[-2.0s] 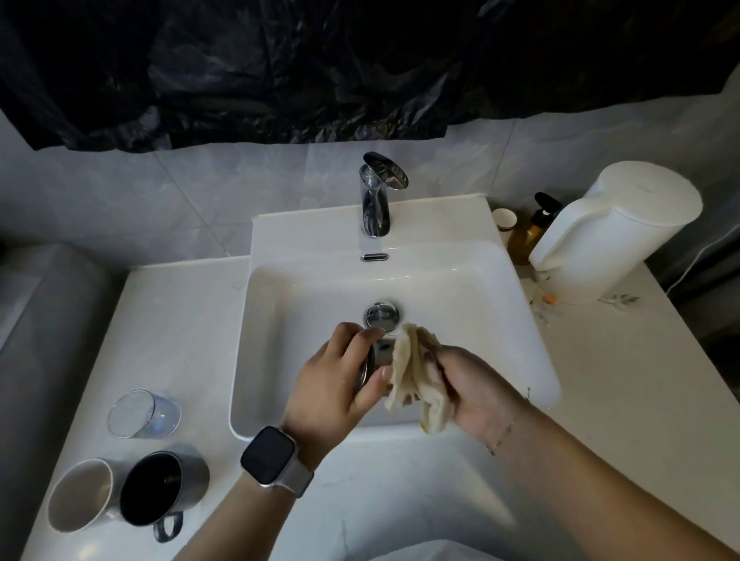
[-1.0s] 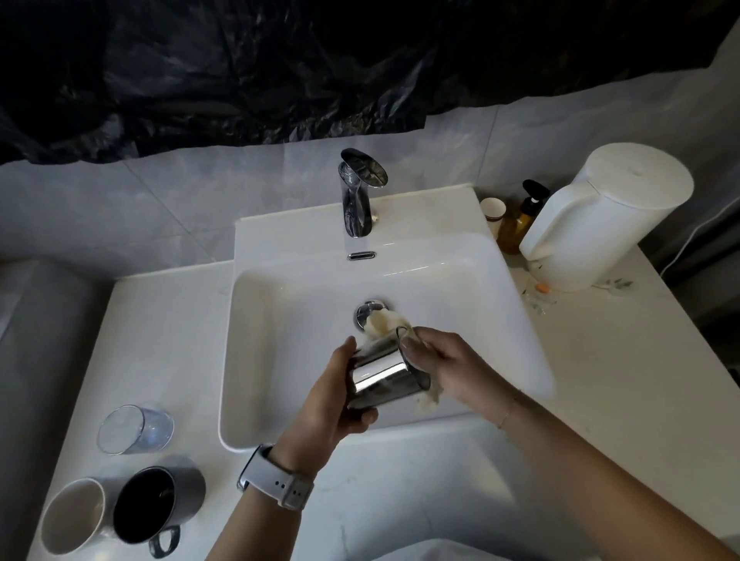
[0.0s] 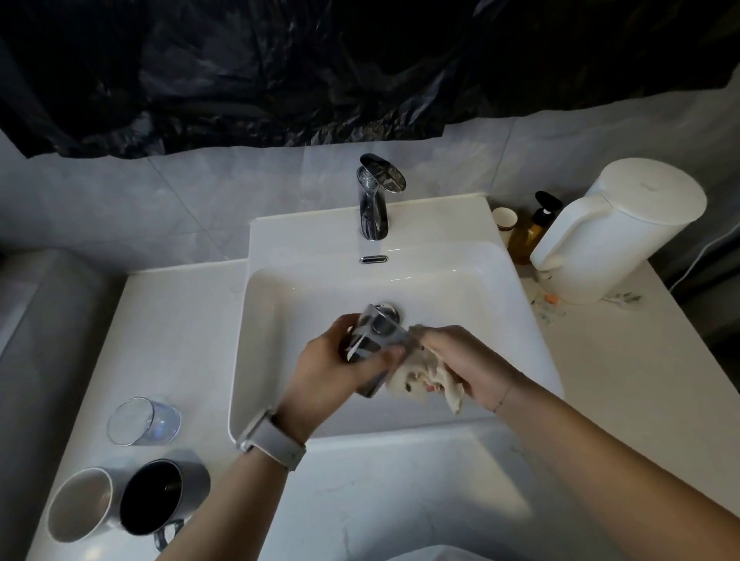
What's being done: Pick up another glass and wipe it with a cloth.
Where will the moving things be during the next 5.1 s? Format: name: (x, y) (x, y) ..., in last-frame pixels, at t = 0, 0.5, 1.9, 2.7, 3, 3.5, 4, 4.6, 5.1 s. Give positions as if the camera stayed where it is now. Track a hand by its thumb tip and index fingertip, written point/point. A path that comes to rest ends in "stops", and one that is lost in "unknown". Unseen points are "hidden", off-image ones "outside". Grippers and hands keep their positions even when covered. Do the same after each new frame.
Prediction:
smoky gray glass: (377, 349) (391, 350) (345, 386) (386, 354) (388, 353) (371, 345) (371, 365) (357, 349) (346, 346)
cream patterned cloth: (424, 375) (410, 308) (315, 334) (422, 312) (404, 297) (417, 355) (405, 341) (409, 344) (416, 323)
left hand: (398, 347)/(379, 322) (395, 319)/(414, 325) (319, 339)/(340, 321) (386, 333)/(367, 308) (368, 321)/(395, 333) (349, 321)/(378, 329) (360, 334)/(387, 340) (329, 326)/(356, 329) (314, 318)/(334, 327)
right hand: (403, 331)/(410, 361) (411, 316)/(406, 273) (327, 322)/(312, 323) (402, 315)/(401, 297) (429, 285)/(403, 291) (410, 323)/(392, 307) (407, 336)/(392, 317) (396, 318)/(375, 310) (431, 295)/(409, 288)

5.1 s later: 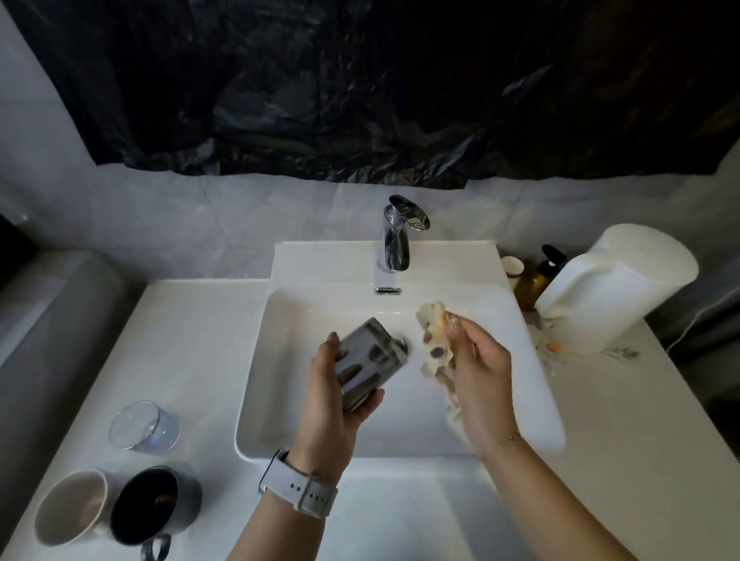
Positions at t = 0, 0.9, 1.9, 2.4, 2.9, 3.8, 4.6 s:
smoky gray glass: (368, 363) (411, 398) (439, 381) (394, 366) (401, 364) (440, 387) (429, 379)
cream patterned cloth: (436, 347) (434, 354) (454, 341) (418, 308) (429, 372) (454, 432) (458, 435)
left hand: (341, 333)/(357, 344) (386, 360)/(396, 373) (447, 343)/(467, 372) (394, 314)/(425, 316) (374, 325)/(413, 329) (424, 364)/(432, 368) (407, 340)/(416, 361)
right hand: (452, 322)/(431, 314) (441, 341)/(417, 334) (467, 350)/(458, 323) (418, 338)/(399, 311) (425, 336)/(404, 326) (455, 391)/(447, 381) (434, 389)/(432, 405)

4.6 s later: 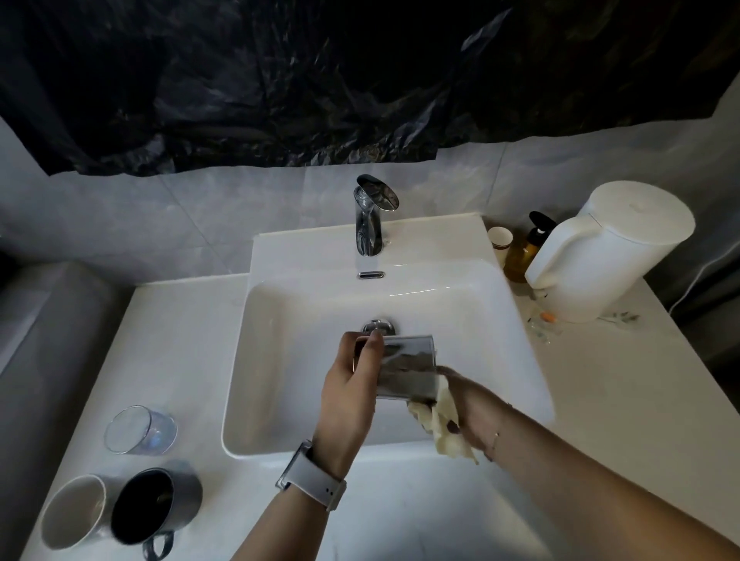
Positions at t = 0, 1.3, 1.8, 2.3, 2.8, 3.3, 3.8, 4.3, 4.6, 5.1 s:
smoky gray glass: (400, 368) (383, 370) (394, 360) (459, 350) (498, 341) (486, 357) (348, 412) (242, 432) (219, 436) (159, 418)
cream patterned cloth: (441, 419) (411, 379) (444, 346) (578, 377) (554, 382) (574, 377) (574, 377) hidden hidden hidden
left hand: (375, 330)/(386, 350) (362, 351)/(387, 382) (370, 334)/(373, 349) (438, 331)/(457, 346) (487, 326)/(499, 341) (472, 345)/(487, 354) (310, 403)/(350, 400) (142, 471)/(138, 452) (121, 446)/(105, 424) (140, 454)/(135, 395)
right hand: (410, 376)/(405, 395) (377, 418)/(382, 381) (408, 344)/(407, 349) (620, 349)/(599, 346) (548, 401)/(560, 381) (565, 383)/(553, 350) (336, 443)/(358, 374) (202, 480)/(241, 397) (174, 480)/(221, 398) (109, 449)/(157, 389)

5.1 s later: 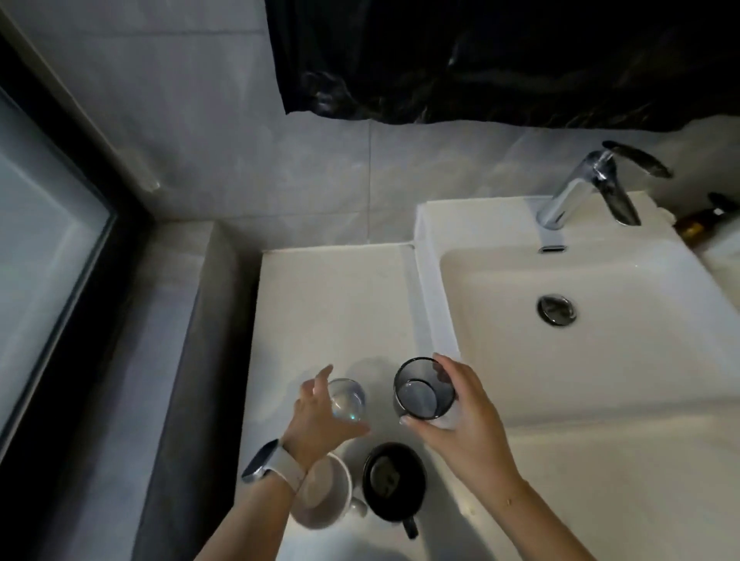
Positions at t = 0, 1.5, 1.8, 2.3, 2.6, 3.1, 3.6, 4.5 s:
smoky gray glass: (423, 390) (399, 240) stops
clear bluish glass: (345, 401) (364, 243) stops
white mug: (323, 492) (323, 492) (323, 492) (323, 492) (323, 492) (299, 493) (284, 351) (284, 246)
black mug: (394, 481) (394, 481) (394, 481) (394, 481) (394, 481) (393, 470) (346, 341) (329, 245)
left hand: (369, 428)/(332, 367) (373, 258)/(344, 233) (348, 321)/(336, 303) (307, 535)/(284, 529) (361, 533)/(363, 520) (315, 532)/(332, 532) (283, 384)/(296, 392) (287, 264)/(295, 270)
right hand: (401, 422)/(429, 359) (389, 257)/(405, 230) (397, 321)/(404, 293) (410, 510)/(419, 499) (406, 525)/(410, 530) (409, 517)/(400, 531) (355, 371)/(346, 383) (328, 265)/(326, 268)

